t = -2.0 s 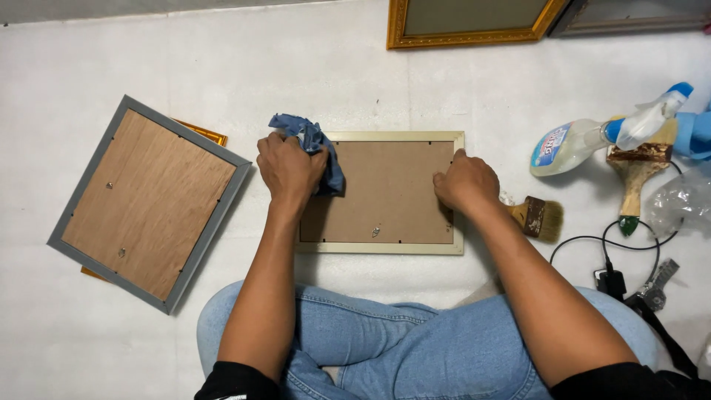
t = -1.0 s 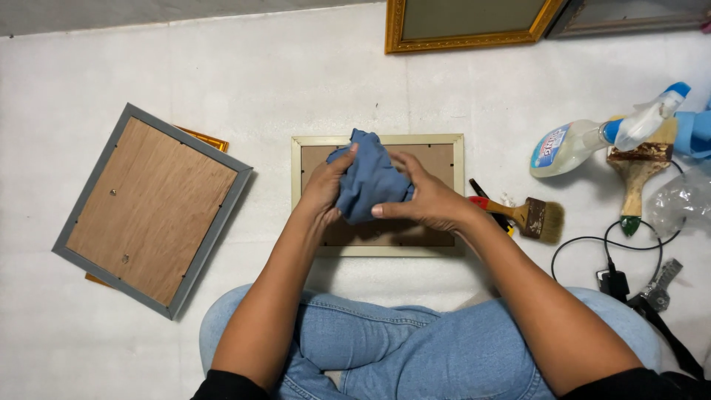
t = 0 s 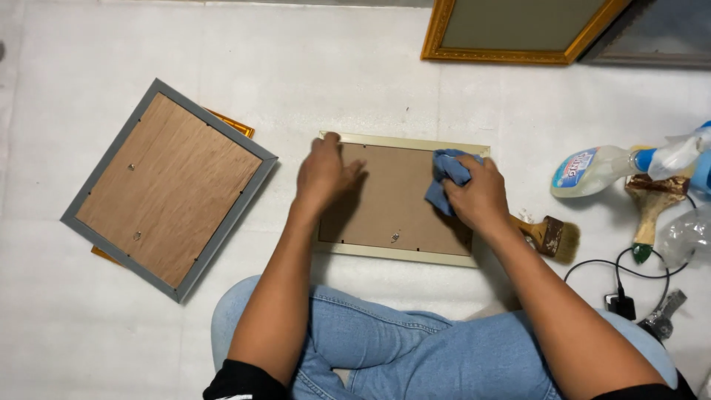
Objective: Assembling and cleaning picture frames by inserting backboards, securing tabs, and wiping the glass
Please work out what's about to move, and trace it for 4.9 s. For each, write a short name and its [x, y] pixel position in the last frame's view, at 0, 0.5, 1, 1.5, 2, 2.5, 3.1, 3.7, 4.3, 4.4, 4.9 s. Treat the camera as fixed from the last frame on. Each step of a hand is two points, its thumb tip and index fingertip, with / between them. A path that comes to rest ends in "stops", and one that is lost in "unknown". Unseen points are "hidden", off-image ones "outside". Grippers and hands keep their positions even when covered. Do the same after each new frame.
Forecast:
blue cleaning cloth: [447, 178] [393, 152] [343, 131] [391, 131] [459, 136] [509, 157] [543, 160] [509, 163] [490, 134] [488, 142] [492, 199]
left hand: [360, 169]/[341, 147] [337, 160]/[316, 145] [332, 159]/[315, 144] [340, 155]/[313, 140] [341, 155]/[313, 140] [344, 156]/[316, 128] [416, 257]/[445, 174] [414, 229]/[434, 169] [414, 225]/[429, 170] stops
right hand: [444, 188]/[448, 168] [400, 167]/[390, 148] [343, 133]/[346, 136] [403, 143]/[398, 143] [473, 156]/[458, 144] [508, 180]/[507, 165] [541, 171]/[547, 162] [511, 180]/[508, 159] [495, 153]/[487, 136] [493, 162]/[487, 145] [494, 217]/[489, 202]

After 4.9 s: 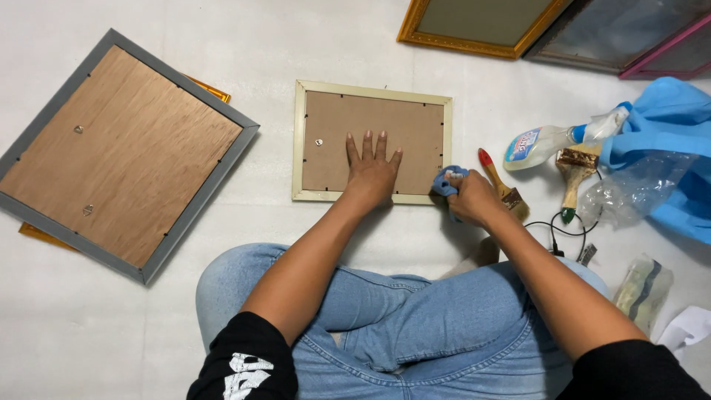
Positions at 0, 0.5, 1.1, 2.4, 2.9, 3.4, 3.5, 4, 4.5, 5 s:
blue cleaning cloth: [449, 182] [432, 197] [374, 208] [386, 198] [392, 197] [383, 197] [379, 196] [391, 197] [395, 199] [301, 183]
left hand: [384, 203]/[396, 153] [304, 143]/[295, 121] [298, 160]/[294, 145] [327, 187]/[316, 183] [475, 194]/[476, 188] [462, 200]/[475, 187] [467, 200]/[475, 182] [333, 175]/[324, 183] [292, 171]/[276, 150] [282, 161]/[276, 161]
right hand: [452, 196]/[446, 185] [430, 212]/[433, 202] [379, 218]/[373, 210] [390, 211]/[384, 202] [393, 200]/[396, 197] [393, 209]/[387, 210] [390, 211]/[386, 209] [396, 210]/[392, 203] [398, 214]/[394, 197] [306, 190]/[305, 186]

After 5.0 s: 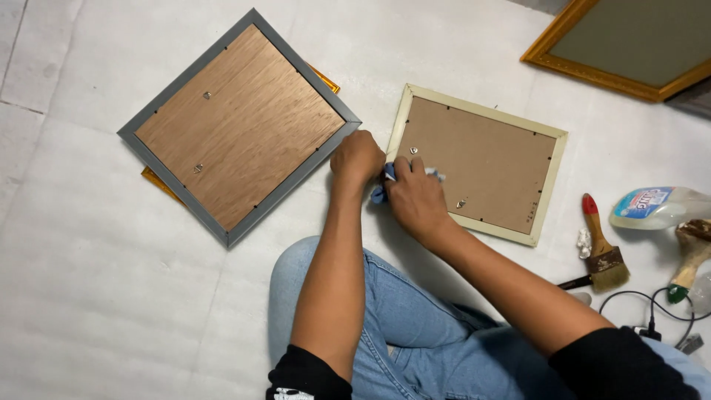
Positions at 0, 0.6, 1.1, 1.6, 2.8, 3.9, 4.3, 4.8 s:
blue cleaning cloth: [390, 180] [400, 142] [423, 209] [483, 244] [513, 254] [552, 251] [567, 212] [562, 177]
cream picture frame with brown backboard: [473, 166] [473, 166] [470, 189] [479, 189] [484, 187] [484, 188] [481, 190] [477, 193]
left hand: [376, 154]/[368, 151] [367, 137]/[376, 140] [392, 157]/[377, 156] [376, 145]/[385, 148] [418, 182]/[393, 162] [417, 182]/[393, 176] [413, 180]/[404, 151] [414, 182]/[401, 152]
right hand: [393, 188]/[392, 184] [405, 153]/[402, 146] [431, 232]/[423, 207] [489, 259]/[482, 241] [529, 266]/[513, 258] [566, 264]/[568, 256] [569, 217]/[569, 204] [565, 194]/[562, 184]

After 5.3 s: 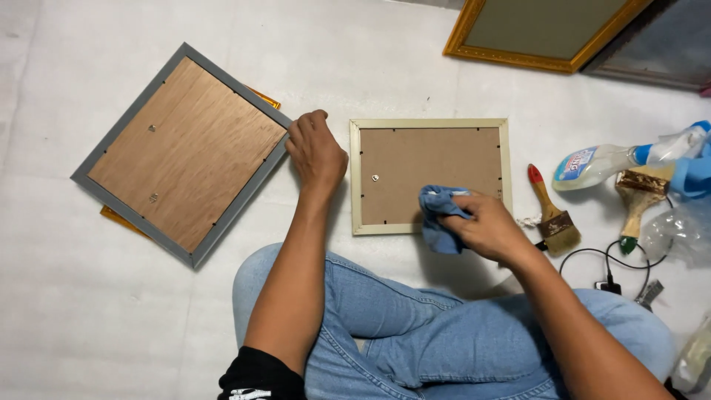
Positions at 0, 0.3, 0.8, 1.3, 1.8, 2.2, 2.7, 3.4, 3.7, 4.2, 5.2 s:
blue cleaning cloth: [441, 216] [397, 217] [392, 234] [405, 197] [421, 163] [401, 161] [402, 171] [403, 195] [404, 195] [606, 364] [451, 199]
clear spray bottle of glass cleaner: [614, 161] [614, 161] [614, 161] [614, 161] [614, 161] [644, 157] [508, 218] [481, 219] [518, 182] [621, 154] [626, 155]
left hand: [322, 140]/[324, 117] [338, 156]/[318, 118] [329, 164]/[331, 109] [419, 183]/[403, 154] [423, 151]/[413, 143] [398, 148]/[401, 135] [395, 148]/[392, 141] [401, 173]/[408, 165] [399, 173]/[407, 164] outside/[584, 371] [443, 163]/[445, 165]
right hand: [443, 224]/[436, 220] [400, 225]/[386, 184] [396, 242]/[382, 197] [412, 198]/[421, 167] [624, 167]/[677, 176] [658, 136]/[669, 126] [482, 198]/[477, 190] [449, 201]/[446, 196] [493, 163]/[496, 142] [661, 124]/[663, 123] [508, 172]/[487, 150]

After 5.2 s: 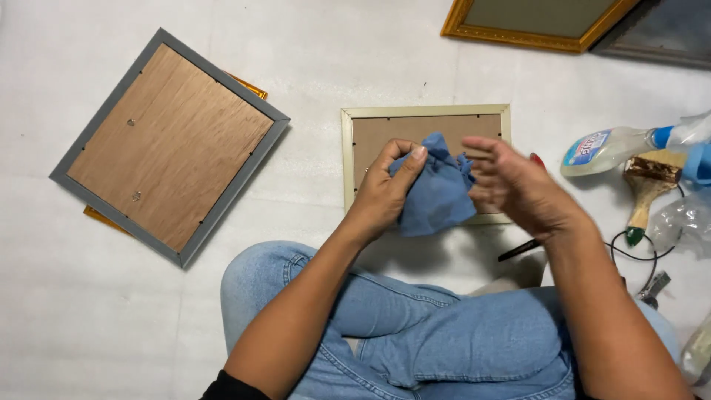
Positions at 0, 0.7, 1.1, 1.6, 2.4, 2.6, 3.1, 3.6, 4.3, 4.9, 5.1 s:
blue cleaning cloth: [434, 189] [429, 187] [357, 114] [339, 126] [346, 143] [343, 181] [352, 170] [351, 218] [385, 226] [515, 199] [496, 198]
cream picture frame with brown backboard: [428, 164] [428, 164] [428, 164] [428, 164] [428, 164] [428, 164] [428, 164] [428, 164] [413, 165] stops
left hand: [424, 152]/[428, 154] [402, 152]/[373, 131] [322, 149]/[319, 146] [315, 146]/[312, 146] [319, 141]/[314, 140] [327, 141]/[320, 144] [332, 154]/[329, 150] [332, 153]/[329, 145] [337, 156]/[319, 137] [343, 159]/[323, 154] [347, 150]/[319, 158]
right hand: [492, 159]/[472, 138] [418, 171]/[424, 152] [361, 125]/[359, 110] [345, 137]/[347, 127] [348, 160]/[356, 148] [347, 198]/[353, 183] [355, 191]/[352, 172] [358, 236]/[347, 220] [391, 243]/[384, 223] [503, 183]/[505, 173] [480, 184]/[486, 172]

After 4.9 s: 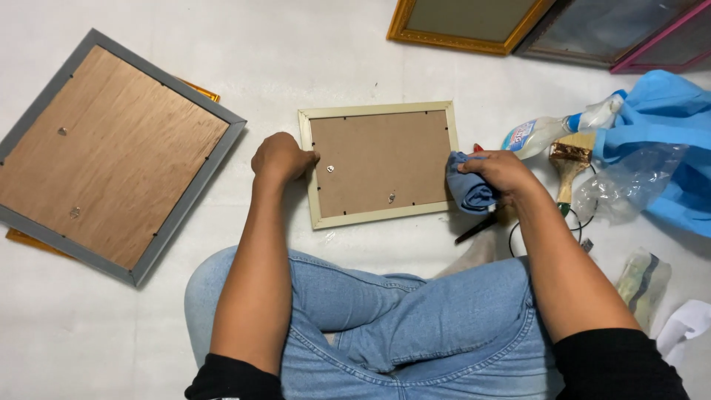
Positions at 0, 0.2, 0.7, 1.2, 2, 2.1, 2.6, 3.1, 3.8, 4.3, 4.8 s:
blue cleaning cloth: [470, 184] [454, 186] [449, 187] [436, 128] [439, 211] [438, 223] [351, 100] [341, 103] [466, 164] [446, 177] [421, 152]
cream picture frame with brown backboard: [381, 164] [382, 162] [378, 157] [363, 161] [358, 162] [358, 162] [358, 162] [358, 162] [358, 162] [372, 160] [387, 147]
left hand: [313, 157]/[291, 154] [316, 148]/[287, 157] [302, 126]/[283, 153] [367, 187]/[347, 132] [365, 183]/[342, 127] [364, 182]/[340, 127] [360, 178]/[329, 133] [355, 174]/[323, 132] [315, 132]/[296, 129] [302, 145]/[279, 154] [316, 154]/[302, 163]
right hand: [459, 171]/[460, 162] [440, 173]/[443, 163] [434, 172]/[434, 164] [438, 139]/[434, 124] [434, 222]/[442, 213] [439, 231]/[442, 226] [360, 117]/[349, 103] [356, 107]/[341, 108] [460, 157]/[458, 145] [443, 163]/[440, 155] [415, 153]/[415, 137]

